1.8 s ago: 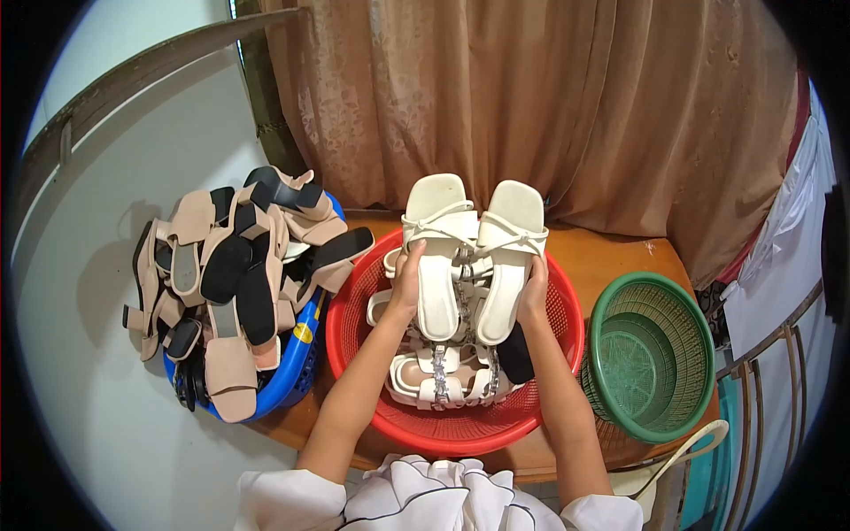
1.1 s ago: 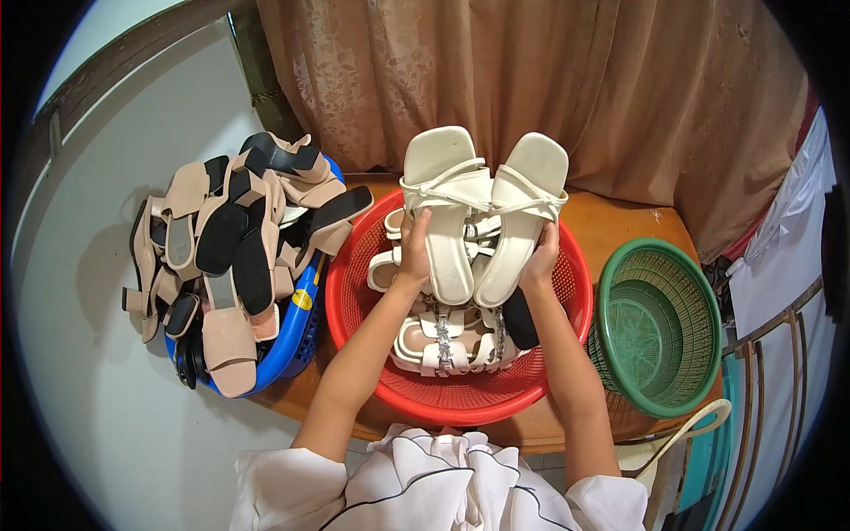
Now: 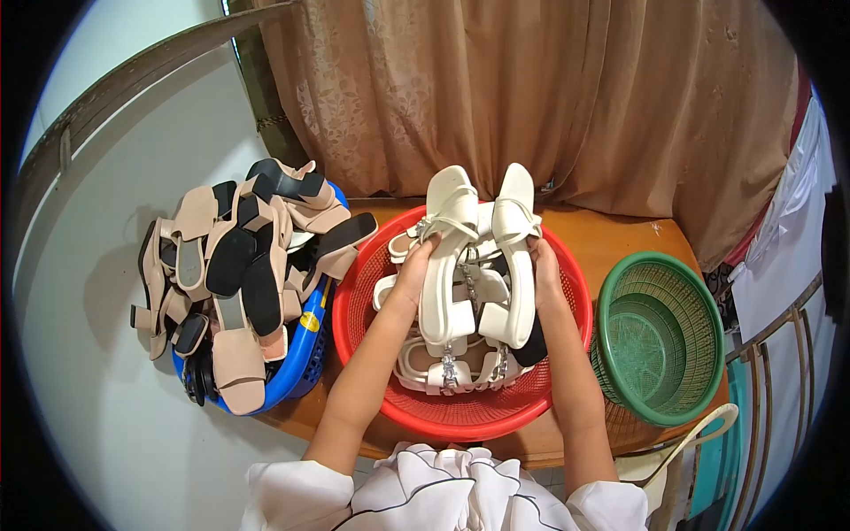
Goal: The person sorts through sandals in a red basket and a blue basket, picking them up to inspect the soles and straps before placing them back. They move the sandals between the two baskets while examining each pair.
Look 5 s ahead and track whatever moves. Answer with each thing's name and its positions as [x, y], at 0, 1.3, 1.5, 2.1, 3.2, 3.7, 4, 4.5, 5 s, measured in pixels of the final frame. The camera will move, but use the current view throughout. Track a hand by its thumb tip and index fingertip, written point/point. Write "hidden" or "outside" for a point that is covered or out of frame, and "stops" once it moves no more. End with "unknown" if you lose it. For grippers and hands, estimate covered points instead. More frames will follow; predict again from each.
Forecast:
cream block-heel sandal with knotted straps: [449, 252] [416, 276] [425, 269] [445, 245] [462, 219] [457, 209] [420, 197] [436, 206] [428, 187]
cream block-heel sandal with knotted straps: [514, 252] [540, 276] [538, 268] [541, 245] [515, 239] [504, 234] [479, 219] [496, 231] [482, 241]
left hand: [442, 236]/[453, 236] [454, 262]/[461, 275] [455, 251]/[463, 256] [426, 232]/[458, 228] [488, 280]/[434, 207] [477, 271]/[448, 220] [429, 245]/[434, 216] [424, 238]/[450, 224] [387, 228]/[429, 215]
right hand: [532, 236]/[511, 230] [520, 257]/[509, 269] [525, 242]/[509, 246] [563, 240]/[545, 221] [540, 230]/[526, 216] [535, 226]/[539, 213] [513, 241]/[546, 207] [526, 243]/[558, 214] [506, 256]/[558, 217]

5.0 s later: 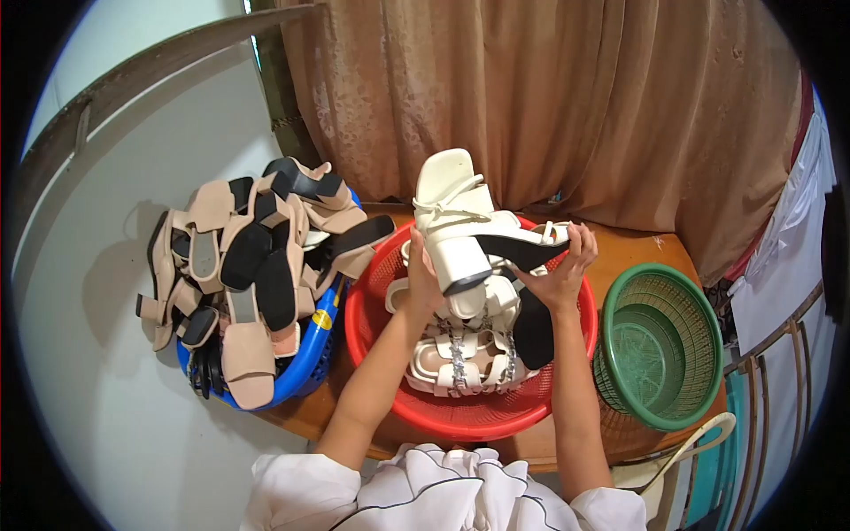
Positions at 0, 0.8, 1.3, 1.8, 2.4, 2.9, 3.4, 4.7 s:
cream block-heel sandal with knotted straps: [449, 192] [404, 191] [401, 173] [440, 175] [458, 185] [460, 191] [458, 225] [458, 296]
cream block-heel sandal with knotted straps: [498, 246] [453, 235] [445, 249] [459, 264] [469, 263] [495, 264] [504, 279] [459, 271]
left hand: [409, 230]/[448, 219] [456, 238]/[412, 210] [439, 243]/[431, 218] [449, 251]/[465, 232] [460, 248]/[474, 236] [460, 247]/[441, 213] [460, 248]/[435, 218] [420, 293]/[387, 281]
right hand: [519, 261]/[570, 226] [456, 295]/[508, 244] [481, 278]/[479, 254] [481, 293]/[492, 259] [487, 296]/[481, 273] [513, 298]/[515, 260] [531, 291]/[526, 275] [482, 278]/[475, 251]

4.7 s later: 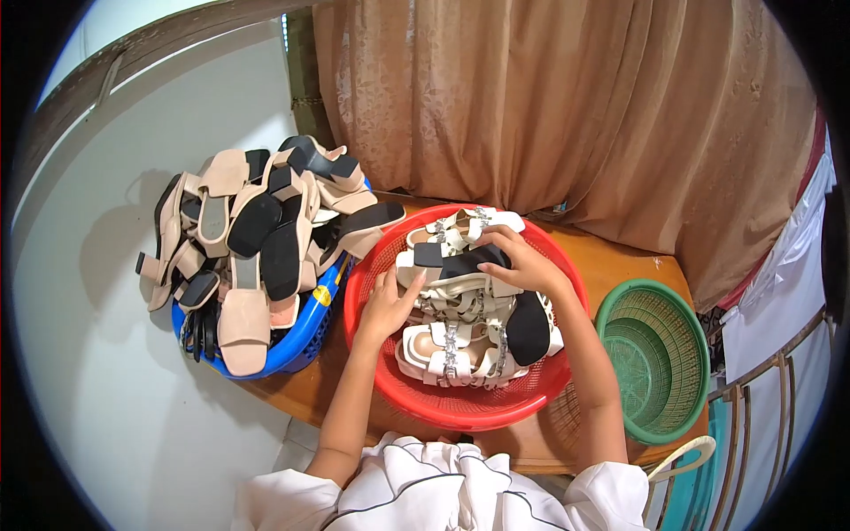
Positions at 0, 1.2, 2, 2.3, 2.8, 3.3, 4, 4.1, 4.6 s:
cream block-heel sandal with knotted straps: [462, 262] [495, 262] stops
beige wide-strap mule with grey insole: [244, 316] [236, 315] [211, 305] [206, 299] [205, 288] [202, 287] [201, 288] [200, 288] [206, 282]
white flat rhinestone sandal with pink sole: [283, 312] [283, 312] [268, 315] [266, 317] [258, 315] [255, 315] [251, 319] [255, 313] [245, 328]
left hand: [423, 278]/[391, 264] [236, 328]/[213, 312] [195, 296]/[192, 280] [191, 288]/[192, 279] [187, 275]/[190, 267] [186, 272]/[188, 265] stops
right hand: [485, 270]/[480, 243] [289, 308]/[296, 310] [276, 312]/[283, 324] [274, 315]/[281, 325] [269, 301]/[286, 327] [266, 304]/[277, 316] [265, 309]/[278, 318] [274, 301]/[288, 312] [262, 327]/[276, 339]

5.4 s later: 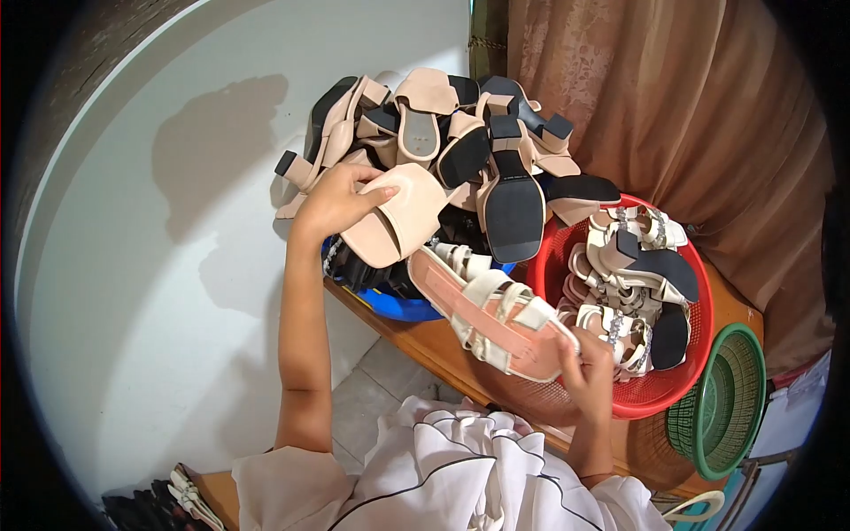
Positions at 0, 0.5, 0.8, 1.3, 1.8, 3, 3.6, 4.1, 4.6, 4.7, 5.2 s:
beige wide-strap mule with grey insole: [396, 214] [420, 254] [429, 265] stops
white flat rhinestone sandal with pink sole: [491, 316] [552, 355] [567, 325] [592, 294] [661, 339] [719, 294] [696, 297] [687, 294] [703, 299] stops
white flat rhinestone sandal with pink sole: [465, 263] [518, 310] [542, 278] [515, 246] [632, 291] [669, 269] [658, 281] [657, 287] [655, 279] [658, 277] [667, 276]
left hand: [393, 192]/[385, 184] [407, 256]/[397, 231] [421, 272]/[407, 245] [515, 328]/[460, 276] [579, 279]/[592, 245] [650, 220]/[666, 213] [652, 226]/[674, 225] [652, 226]/[681, 237] [645, 217]/[674, 228] [651, 219]/[679, 229] [654, 212]/[687, 226]
right hand: [559, 337]/[566, 350] [644, 361]/[643, 369] [661, 340]/[647, 340] [672, 338]/[651, 347] [691, 374]/[693, 360] [752, 302]/[739, 266] [730, 276]/[703, 250] [722, 279]/[695, 252] [739, 282]/[704, 250] stops

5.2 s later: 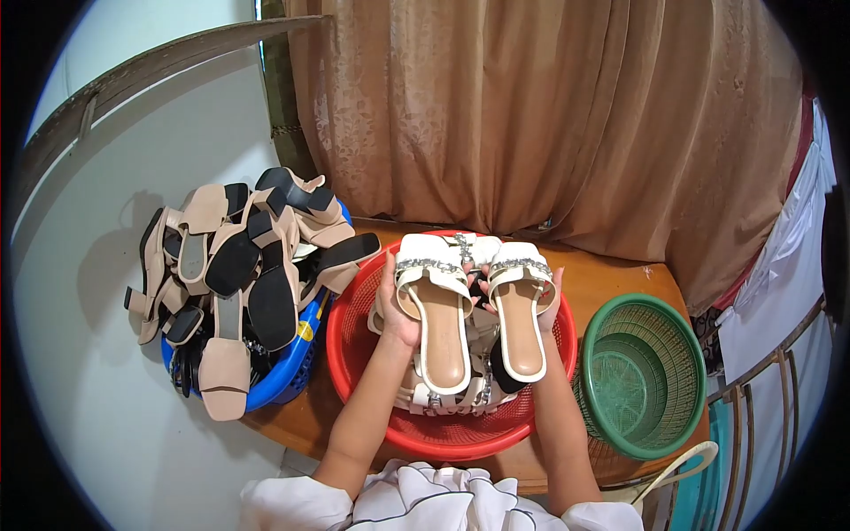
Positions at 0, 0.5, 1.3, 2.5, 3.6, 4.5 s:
white flat rhinestone sandal with pink sole: [521, 307] [523, 298] [523, 318] [532, 294] [502, 284] [486, 291]
white flat rhinestone sandal with pink sole: [436, 309] [429, 307] [427, 314] [430, 299] [397, 280] [387, 285]
left hand: [388, 253]/[447, 246] [383, 253]/[455, 255] [358, 303]/[463, 277] [362, 260]/[431, 241] [421, 313]/[418, 253] [409, 317]/[408, 251]
right hand: [564, 268]/[504, 255] [568, 269]/[515, 256] [586, 305]/[514, 267] [591, 281]/[549, 254] [513, 328]/[517, 277] [520, 334]/[509, 261]

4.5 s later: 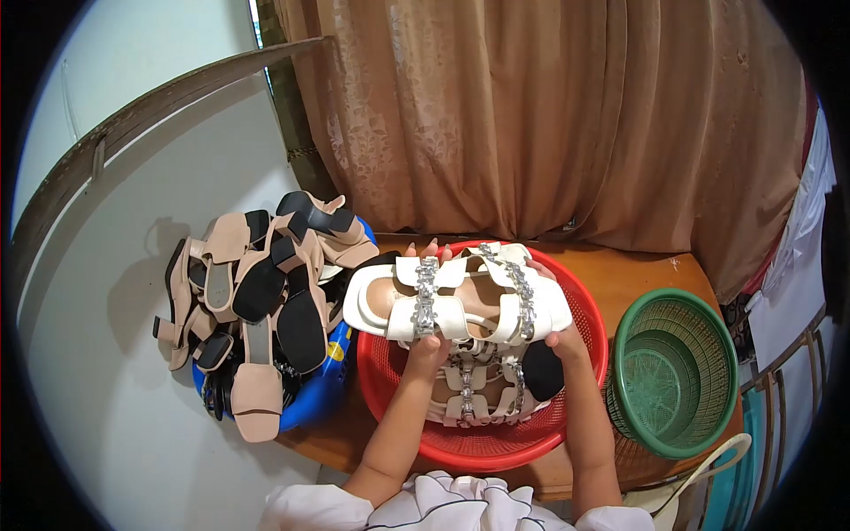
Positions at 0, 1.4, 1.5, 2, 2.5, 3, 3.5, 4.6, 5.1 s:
white flat rhinestone sandal with pink sole: [511, 303] [489, 329] [490, 331] [492, 333] [474, 328] [466, 328] [480, 312] [489, 373] [492, 372]
white flat rhinestone sandal with pink sole: [412, 305] [420, 299] [433, 305] [433, 311] [403, 310] [386, 304] [403, 301] [430, 374] [437, 376]
left hand: [435, 336]/[430, 269] [433, 340]/[440, 303] [438, 338]/[447, 302] [435, 343]/[442, 306] [372, 333]/[401, 258] [354, 328]/[391, 256] [377, 321]/[401, 251] [339, 301]/[364, 258] [355, 297]/[379, 258]
right hand: [547, 344]/[533, 270] [477, 366]/[498, 300] [478, 367]/[497, 303] [479, 369]/[496, 307] [483, 376]/[511, 294] [482, 375]/[501, 309] [517, 312]/[512, 279] [518, 370]/[525, 348] [515, 391]/[523, 365]

